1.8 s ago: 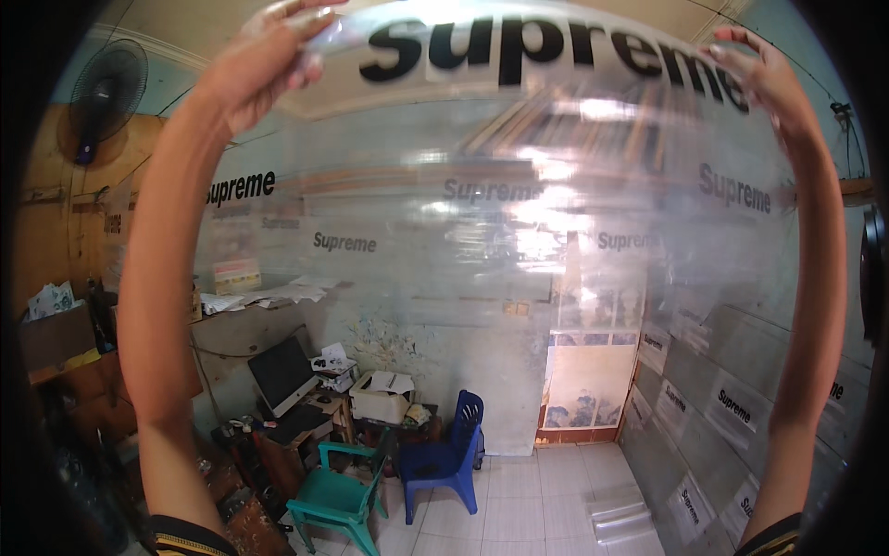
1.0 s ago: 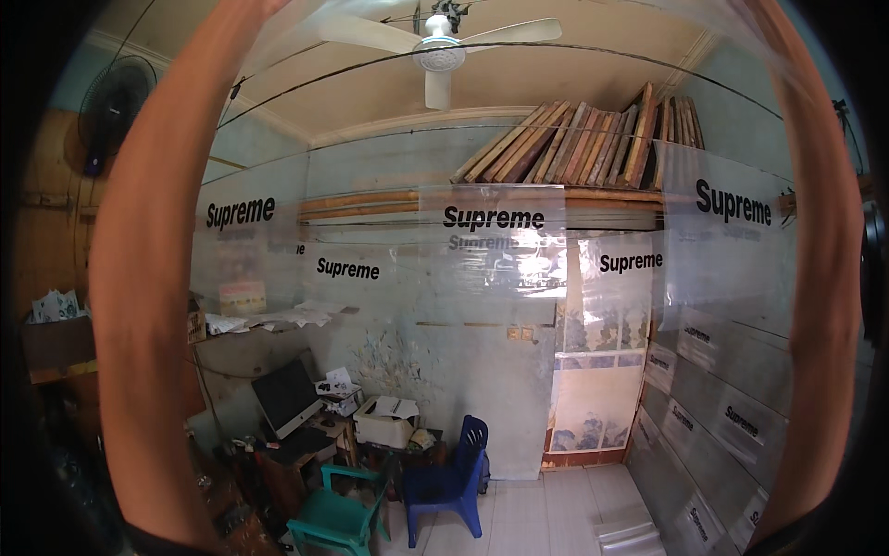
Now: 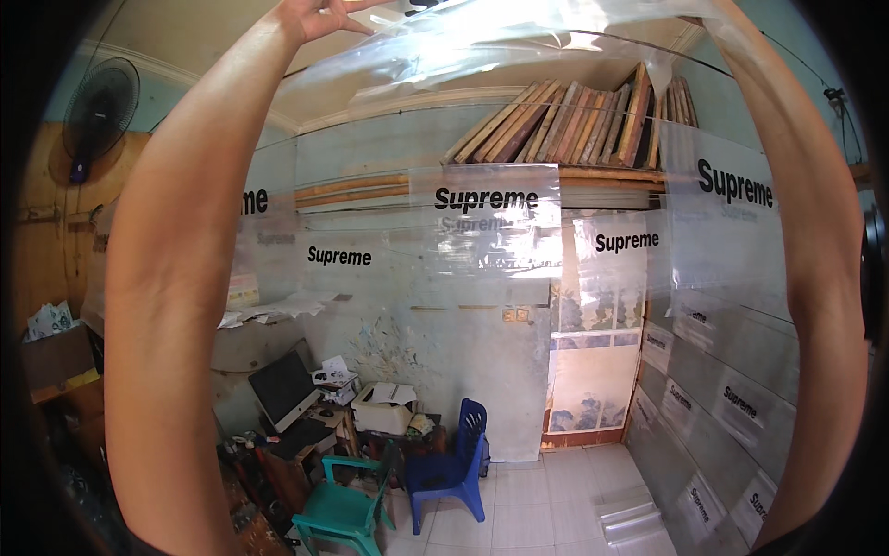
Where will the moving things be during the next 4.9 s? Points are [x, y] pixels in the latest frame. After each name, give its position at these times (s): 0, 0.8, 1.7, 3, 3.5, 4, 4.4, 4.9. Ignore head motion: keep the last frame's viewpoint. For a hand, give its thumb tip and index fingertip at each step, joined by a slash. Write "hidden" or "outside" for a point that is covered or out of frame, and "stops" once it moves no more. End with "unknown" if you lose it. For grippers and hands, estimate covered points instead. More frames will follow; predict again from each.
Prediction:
clear plastic bag with Supreme print: [500, 35] [510, 220] [594, 222] stops
left hand: outside [284, 21]/[274, 17] [303, 173]/[281, 175] outside unknown
right hand: outside [721, 50]/[726, 45] [810, 329]/[801, 326] outside outside unknown

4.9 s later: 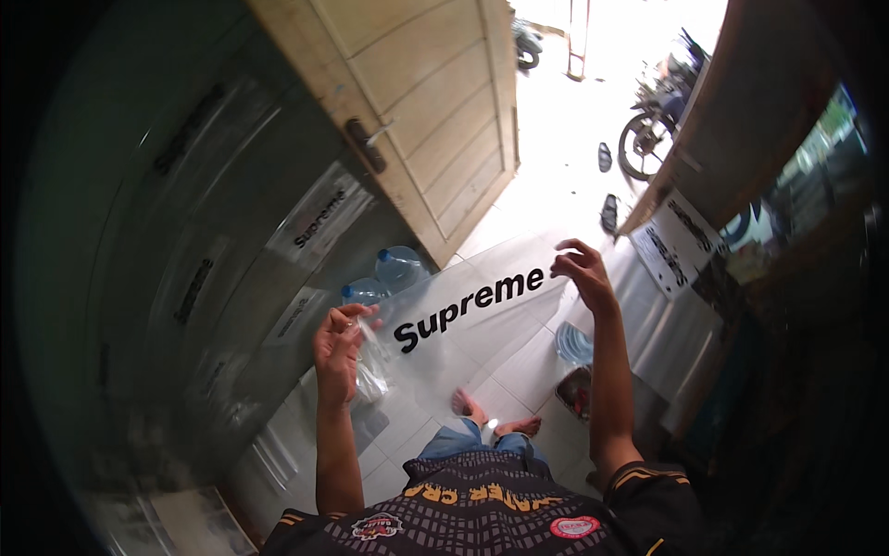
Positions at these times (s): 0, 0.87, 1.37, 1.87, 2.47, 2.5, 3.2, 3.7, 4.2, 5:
clear plastic bag with Supreme print: [472, 334] [296, 299] [301, 336] [325, 315] [255, 399] [244, 405] [189, 470] [155, 452] [125, 414] [79, 417]
left hand: [357, 328]/[354, 329] [276, 388]/[265, 391] [316, 444]/[319, 443] [323, 428]/[318, 436] [267, 497]/[267, 503] [261, 498]/[262, 503] [244, 535]/[245, 539] [195, 521]/[197, 520] [152, 486]/[152, 486] [104, 503]/[103, 503]
right hand: [559, 259]/[555, 257] [320, 209]/[321, 211] [287, 246]/[287, 243] [316, 228]/[310, 222] [220, 329]/[217, 332] [214, 334]/[212, 338] [170, 401]/[174, 403] [148, 389]/[147, 393] [122, 369]/[128, 374] [74, 367]/[79, 375]

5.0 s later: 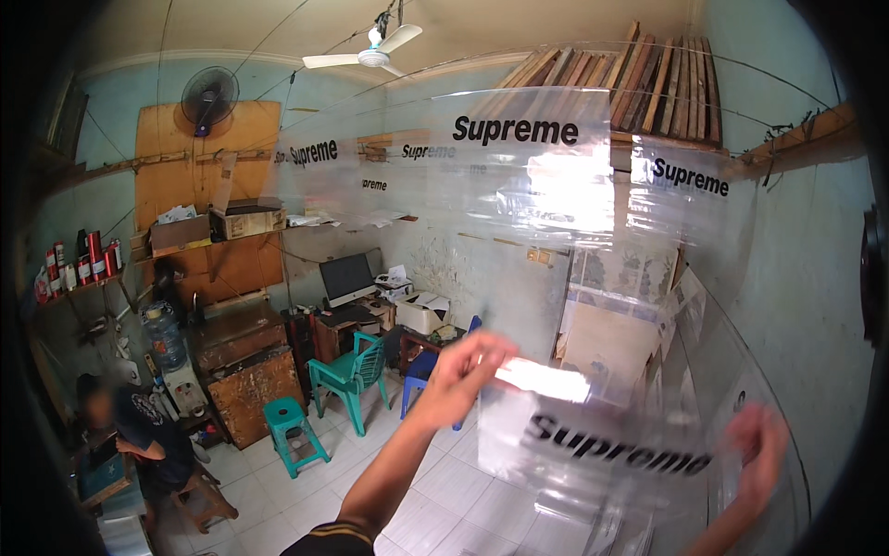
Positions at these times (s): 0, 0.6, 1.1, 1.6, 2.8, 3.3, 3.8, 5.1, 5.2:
clear plastic bag with Supreme print: [611, 466] [729, 77] [711, 32] [714, 51] [728, 112] [722, 177] [728, 180] [742, 196] [746, 199]
left hand: [501, 352]/[514, 344] outside outside outside outside [621, 22]/[591, 15] [612, 41]/[574, 50] [470, 453]/[473, 443] [431, 483]/[436, 484]

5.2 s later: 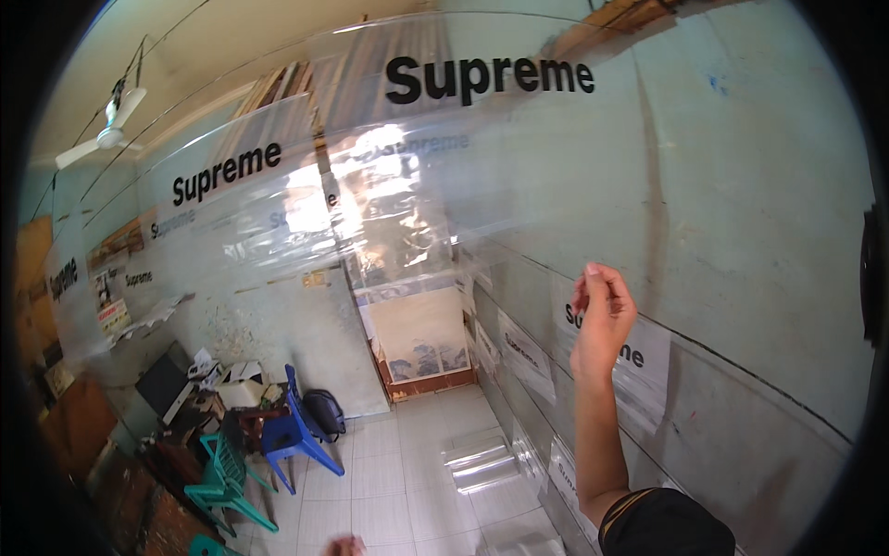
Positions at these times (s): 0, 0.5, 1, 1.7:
left hand: [351, 542]/[356, 539] outside outside outside
right hand: [589, 267]/[582, 263] [569, 206]/[553, 212] [561, 219]/[550, 225] [436, 521]/[436, 523]

